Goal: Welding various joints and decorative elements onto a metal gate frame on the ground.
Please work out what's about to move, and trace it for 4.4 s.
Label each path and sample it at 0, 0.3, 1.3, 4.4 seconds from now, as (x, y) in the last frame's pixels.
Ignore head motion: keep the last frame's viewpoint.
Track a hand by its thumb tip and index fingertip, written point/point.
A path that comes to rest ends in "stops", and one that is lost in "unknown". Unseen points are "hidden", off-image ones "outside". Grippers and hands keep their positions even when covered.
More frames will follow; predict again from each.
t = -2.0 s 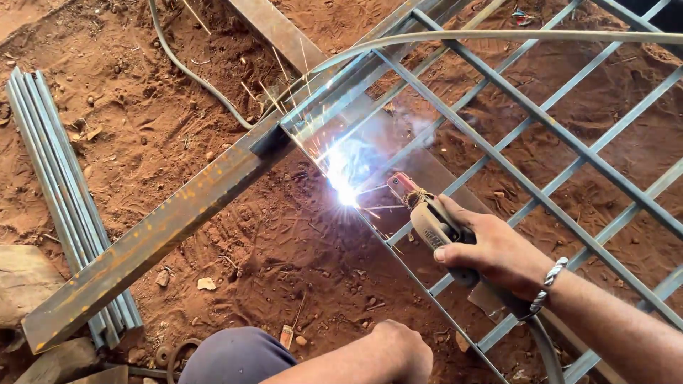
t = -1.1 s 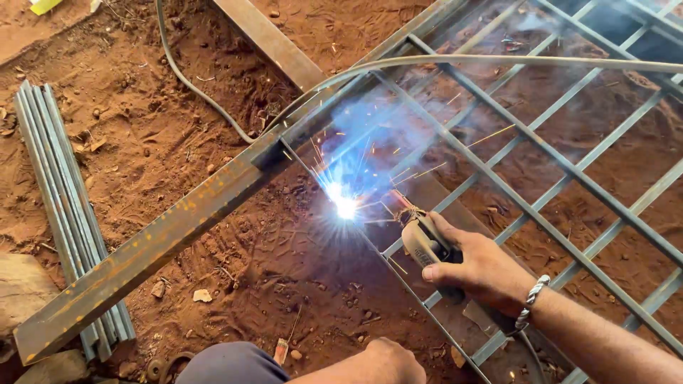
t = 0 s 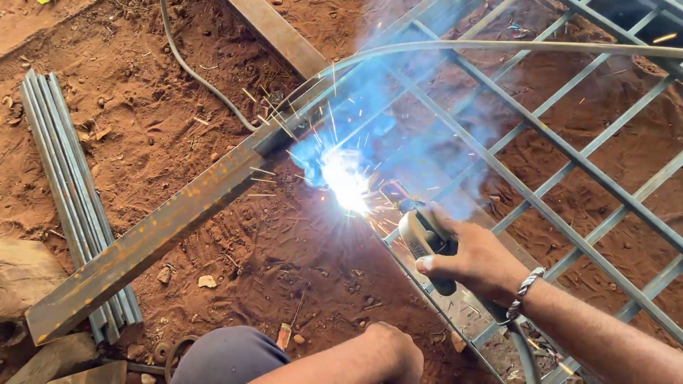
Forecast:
welding electrode holder: (423, 237) (421, 238) (453, 275) (431, 285)
grey welding cable: (395, 48) (394, 49) (368, 45) (343, 46)
short welding electrode: (372, 193) (374, 195) (391, 232) (390, 233)
left hand: (404, 381)/(402, 373) outside/(398, 376) outside unknown
right hand: (419, 263)/(428, 210) (415, 268)/(427, 210) (455, 321)/(467, 245) (424, 340)/(451, 251)

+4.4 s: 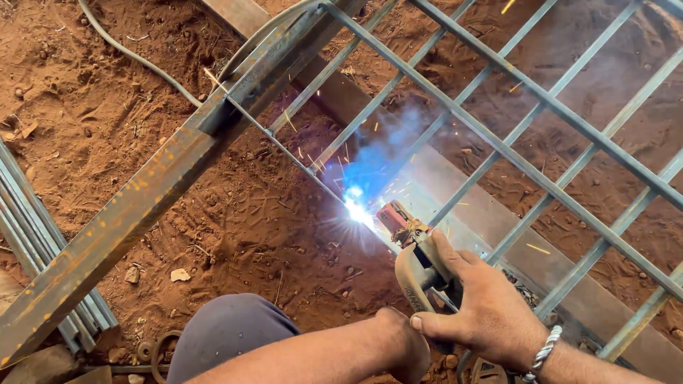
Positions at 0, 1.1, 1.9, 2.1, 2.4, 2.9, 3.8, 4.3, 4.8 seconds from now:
welding electrode holder: (419, 267) (443, 276) (442, 279) (442, 280) (441, 280) (443, 283) hidden hidden (505, 323)
grey welding cable: (293, 11) (259, 55) (258, 53) (260, 52) (263, 53) (274, 51) hidden hidden (280, 55)
short welding electrode: (372, 217) (396, 230) hidden hidden hidden hidden hidden hidden (447, 272)
right hand: (416, 325)/(438, 228) (450, 326)/(458, 248) (441, 337)/(452, 247) (441, 336)/(452, 249) (438, 336)/(454, 248) (444, 341)/(456, 252) unknown

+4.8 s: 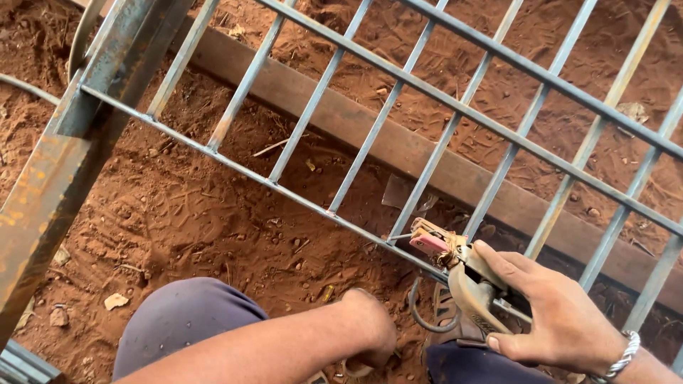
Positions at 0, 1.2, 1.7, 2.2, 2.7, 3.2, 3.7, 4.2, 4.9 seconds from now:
welding electrode holder: (467, 272) (461, 282) (460, 283) (462, 283) (458, 285) (516, 304) (503, 309) (504, 312) (501, 306)
grey welding cable: (87, 21) (90, 38) (85, 35) (83, 29) (92, 35) hidden hidden hidden hidden
short welding electrode: (400, 237) hidden hidden hidden hidden (450, 261) hidden hidden hidden
left hand: (353, 367)/(363, 350) (360, 364)/(368, 349) (358, 370)/(365, 349) (352, 364)/(370, 351) (358, 364)/(361, 354) (358, 357)/(358, 352) (363, 356)/(364, 350) (372, 353)/(373, 346) (364, 354)/(369, 343)
right hand: (495, 340)/(483, 240) (489, 350)/(465, 246) (489, 353)/(464, 249) (488, 352)/(464, 253) (493, 354)/(464, 253) (549, 376)/(533, 265) (530, 383)/(510, 274) outside/(509, 277) (532, 382)/(510, 281)

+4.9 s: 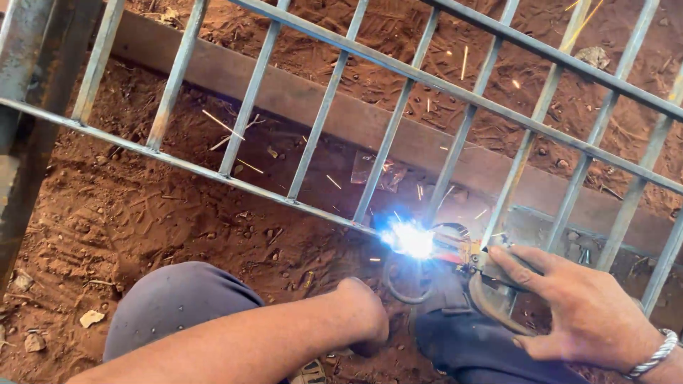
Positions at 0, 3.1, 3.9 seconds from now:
welding electrode holder: (489, 272) (663, 249) outside
long welding electrode: hidden outside (505, 147)
left hand: (361, 340)/(366, 328) (458, 7)/(460, 9) (591, 167)/(585, 149)
right hand: (525, 341)/(494, 247) outside outside/(666, 336)

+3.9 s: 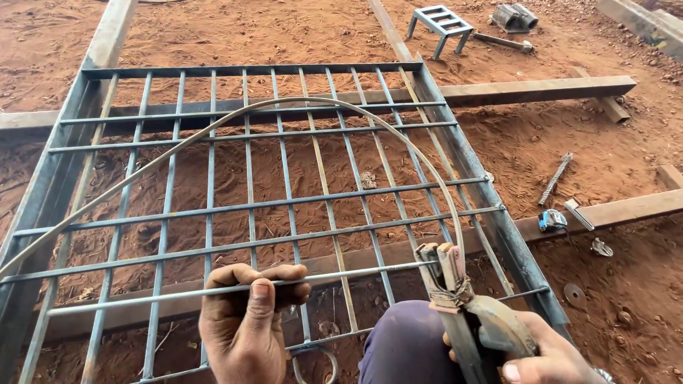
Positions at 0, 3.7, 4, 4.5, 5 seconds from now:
welding electrode holder: (475, 320) (206, 233) (167, 243) (144, 269) (147, 267)
grey welding cable: (267, 103) outside outside outside outside
long welding electrode: (245, 288) (82, 257) (59, 266) (39, 290) (51, 287)
left hand: (261, 280)/(257, 275) outside outside outside outside
right hand: (514, 365)/(456, 313) (235, 290)/(181, 211) (210, 290)/(165, 212) (192, 315)/(138, 248) (194, 309)/(141, 247)

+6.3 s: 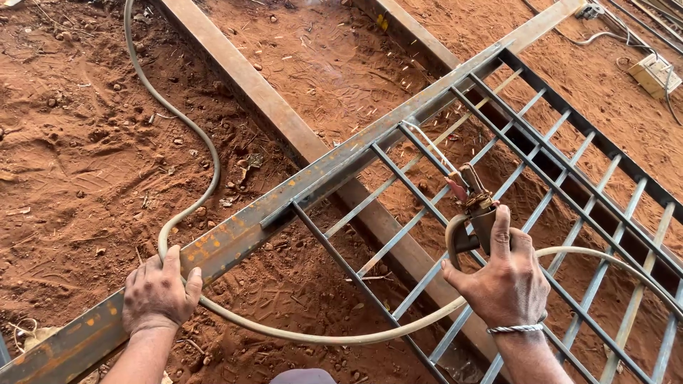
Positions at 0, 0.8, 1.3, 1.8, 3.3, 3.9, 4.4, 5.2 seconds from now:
welding electrode holder: (478, 211) (474, 208) (472, 205) (472, 203) (475, 237) (468, 237) stops
long welding electrode: (431, 144) (431, 152) (425, 143) (425, 141) (414, 163) (414, 171) stops
right hand: (445, 267)/(505, 201) (444, 266)/(498, 199) (441, 262)/(497, 194) (442, 262)/(498, 193) (442, 301)/(506, 231) (437, 299)/(498, 227) stops

